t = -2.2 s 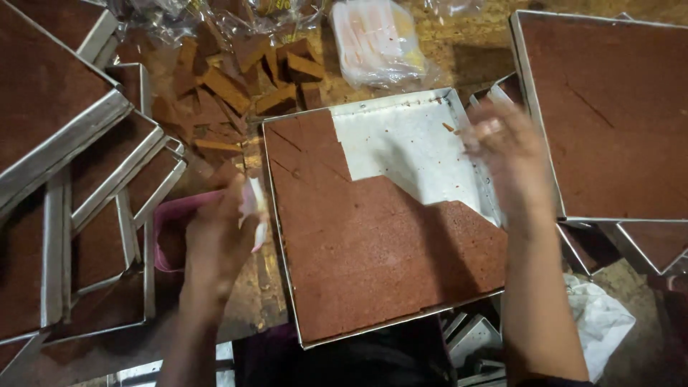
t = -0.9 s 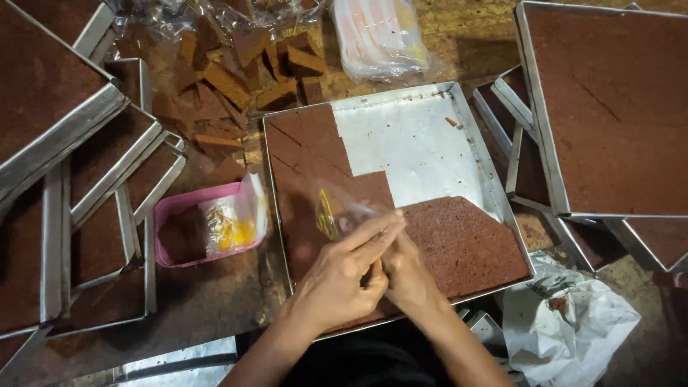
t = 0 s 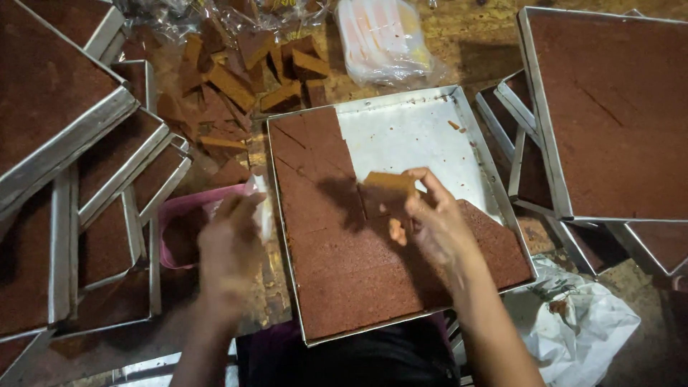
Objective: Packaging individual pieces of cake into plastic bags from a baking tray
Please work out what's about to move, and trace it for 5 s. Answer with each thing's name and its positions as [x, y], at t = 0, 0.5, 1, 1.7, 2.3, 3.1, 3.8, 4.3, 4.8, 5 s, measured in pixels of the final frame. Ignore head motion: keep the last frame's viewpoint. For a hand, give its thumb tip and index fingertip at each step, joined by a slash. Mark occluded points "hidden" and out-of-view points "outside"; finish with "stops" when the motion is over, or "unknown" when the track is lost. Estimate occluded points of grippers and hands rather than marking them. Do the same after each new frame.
triangular brown cake piece: [387, 191] [381, 208] hidden hidden hidden hidden hidden hidden hidden hidden
triangular brown cake piece: hidden hidden [378, 206] [366, 220] [368, 231] hidden hidden hidden hidden hidden
clear plastic bag with yellow print: hidden hidden hidden [272, 180] [345, 215] hidden hidden hidden hidden hidden
triangular brown cake piece: hidden hidden hidden [480, 218] [480, 218] [468, 208] [369, 200] hidden hidden hidden
triangular brown cake piece: hidden hidden hidden hidden hidden hidden [455, 214] [455, 214] [442, 204] [392, 220]
left hand: [259, 227]/[268, 205] [361, 251]/[376, 215] [264, 201]/[251, 188] [303, 233]/[302, 192] [382, 273]/[405, 224] [253, 211]/[253, 208] [383, 268]/[410, 220] [253, 207]/[250, 175] [245, 212]/[256, 198] [264, 218]/[277, 200]
right hand: [405, 199]/[396, 182] [380, 215]/[400, 187] [391, 172]/[393, 150] [386, 222]/[391, 206] [383, 269]/[382, 276] [457, 218]/[467, 196] [389, 245]/[381, 226] [486, 209]/[480, 184] [458, 210]/[453, 195] [418, 233]/[409, 213]

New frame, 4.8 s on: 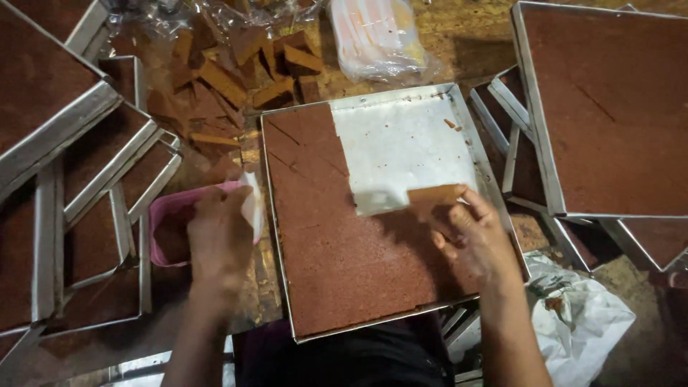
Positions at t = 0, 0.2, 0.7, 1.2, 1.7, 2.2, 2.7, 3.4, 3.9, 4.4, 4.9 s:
triangular brown cake piece: [434, 201] [383, 218] [366, 204] hidden hidden hidden hidden hidden hidden hidden hidden
clear plastic bag with yellow print: hidden [244, 183] [357, 204] hidden hidden hidden hidden hidden hidden hidden hidden
triangular brown cake piece: hidden [495, 249] [495, 249] [495, 249] [476, 204] [372, 235] [376, 236] hidden hidden hidden hidden
clear plastic bag with yellow print: hidden hidden hidden hidden hidden [305, 192] [338, 192] [518, 40] hidden hidden hidden
triangular brown cake piece: hidden hidden hidden hidden hidden hidden hidden [481, 275] [481, 267] [406, 232] [358, 188]
clear plastic bag with yellow print: hidden hidden hidden hidden hidden hidden hidden hidden hidden [283, 192] [302, 211]
left hand: [236, 210]/[247, 196] [255, 217]/[268, 198] [371, 261]/[388, 231] [250, 201]/[239, 194] [233, 215]/[246, 202] [312, 245]/[322, 204] [354, 252]/[363, 194] [247, 204]/[243, 176] [239, 217]/[245, 207] [290, 227]/[297, 196] [329, 244]/[329, 204]
right hand: [449, 207]/[445, 192] [409, 231]/[400, 211] [383, 205]/[392, 168] [489, 208]/[480, 213] [467, 221]/[477, 208] [406, 247]/[385, 220] [380, 244]/[401, 226] [551, 203]/[558, 154] [470, 274]/[489, 244] [428, 241]/[435, 218] [371, 193]/[384, 173]

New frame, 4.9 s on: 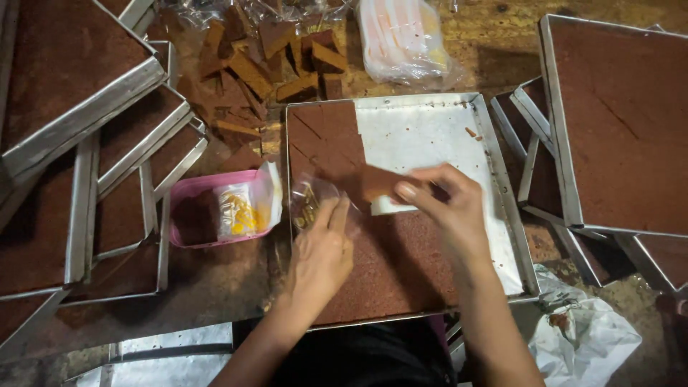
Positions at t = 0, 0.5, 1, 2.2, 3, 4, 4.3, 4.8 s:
triangular brown cake piece: hidden hidden [425, 227] [425, 227] [368, 251] hidden hidden hidden
triangular brown cake piece: hidden hidden hidden [466, 274] hidden [468, 275] [457, 242] [350, 188]
left hand: [344, 238]/[346, 199] [343, 234]/[348, 201] [351, 235]/[356, 201] [262, 188]/[265, 167] [327, 237]/[334, 204] [265, 199]/[255, 191] [246, 211]/[250, 190] [289, 220]/[291, 206]
right hand: [392, 189]/[406, 171] [444, 234]/[461, 221] [448, 237]/[459, 224] [471, 181]/[463, 171] [393, 255]/[385, 241] [465, 291]/[467, 274] [455, 257]/[472, 240] [356, 188]/[364, 167]

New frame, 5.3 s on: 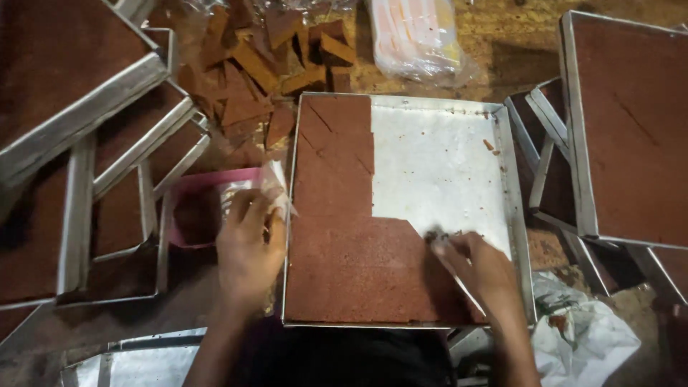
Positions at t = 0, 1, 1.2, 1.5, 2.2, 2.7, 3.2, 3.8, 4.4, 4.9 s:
clear plastic bag with yellow print: [271, 196] [288, 188] [289, 185] [289, 188] [288, 196] [316, 194] [503, 94] hidden hidden hidden
triangular brown cake piece: hidden [435, 290] [435, 290] [442, 291] [384, 230] [363, 244] [514, 94] hidden hidden hidden
triangular brown cake piece: hidden [419, 307] [419, 307] [419, 307] [419, 307] [419, 307] [419, 307] [419, 307] [418, 299] [422, 249]
left hand: [277, 213]/[278, 195] [300, 218]/[295, 222] [298, 219]/[294, 222] [296, 222]/[297, 223] [311, 231]/[307, 216] [343, 252]/[349, 198] [312, 206]/[321, 189] [271, 207]/[267, 202] [254, 210]/[265, 196] [256, 208]/[261, 185]
right hand: [433, 250]/[445, 244] [448, 266]/[457, 244] [452, 262]/[462, 236] [435, 308]/[444, 279] [382, 246]/[396, 225] [376, 259]/[371, 240] [484, 147]/[507, 123] [368, 215]/[369, 190] [402, 309]/[412, 277] [423, 251]/[419, 234]

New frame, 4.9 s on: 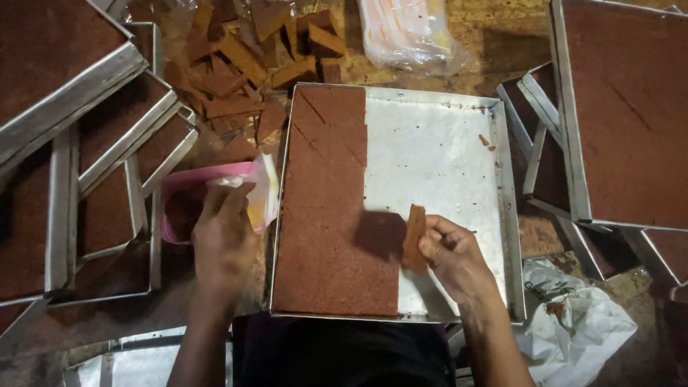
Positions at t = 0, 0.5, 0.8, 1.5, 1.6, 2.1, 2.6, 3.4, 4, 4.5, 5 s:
triangular brown cake piece: [414, 239] [327, 155] hidden hidden hidden hidden hidden hidden hidden hidden hidden
triangular brown cake piece: hidden hidden [411, 247] [398, 228] [383, 244] [375, 194] [447, 161] hidden hidden hidden hidden
clear plastic bag with yellow print: hidden [234, 187] [228, 188] [293, 189] [304, 182] [362, 186] [442, 161] hidden hidden hidden hidden
triangular brown cake piece: hidden hidden hidden hidden hidden hidden [383, 225] [389, 217] [372, 226] [379, 232] [357, 220]
clear plastic bag with yellow print: hidden hidden hidden hidden hidden hidden hidden hidden [259, 170] [310, 186] [322, 195]
left hand: [245, 204]/[250, 180] [253, 215]/[259, 190] [245, 209]/[248, 187] [309, 224]/[318, 187] [332, 239]/[342, 194] [374, 256]/[392, 200] [314, 193]/[325, 184] [249, 194]/[239, 187] [277, 196]/[288, 187] [348, 245]/[359, 199] [392, 270]/[424, 227]
right hand: [416, 241]/[412, 225] [332, 169]/[335, 156] [396, 216]/[396, 199] [423, 250]/[413, 226] [409, 264]/[399, 237] [394, 235]/[395, 225] [479, 169]/[483, 167] [396, 223]/[406, 188] [400, 234]/[389, 211] [382, 248]/[394, 225] [383, 263]/[380, 239]

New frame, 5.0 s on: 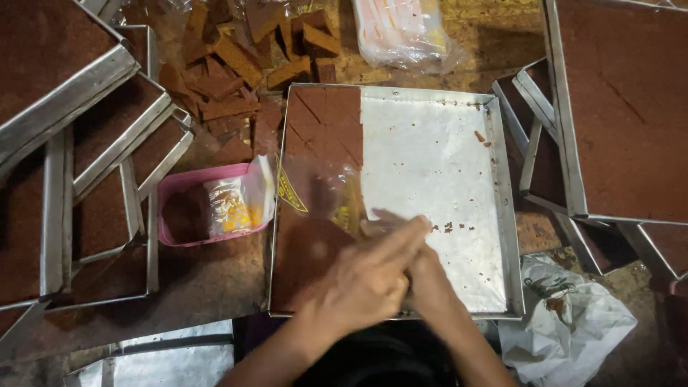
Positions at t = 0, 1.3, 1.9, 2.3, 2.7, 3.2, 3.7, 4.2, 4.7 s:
triangular brown cake piece: hidden [378, 235] [406, 222] [378, 194] hidden hidden hidden hidden hidden
clear plastic bag with yellow print: hidden [331, 186] [335, 183] [362, 183] hidden hidden hidden hidden hidden
triangular brown cake piece: hidden [385, 274] [385, 274] [384, 272] [382, 271] [381, 269] [402, 222] [365, 204] hidden
clear plastic bag with yellow print: hidden hidden hidden hidden hidden hidden [281, 183] [346, 181] [514, 69]
left hand: [390, 269]/[421, 225] [330, 210]/[318, 213] [330, 211]/[345, 178] [385, 244]/[407, 195] [373, 239]/[389, 209] [250, 199]/[252, 189] [298, 211]/[305, 183] [383, 252]/[409, 198] [276, 182]/[280, 166]
right hand: [381, 262]/[378, 239] [373, 217]/[380, 225] [411, 238]/[411, 206] [392, 233]/[401, 219] [422, 255]/[421, 265] [384, 290]/[386, 263] [431, 233]/[403, 216] [398, 239]/[396, 226] [514, 179]/[516, 147]

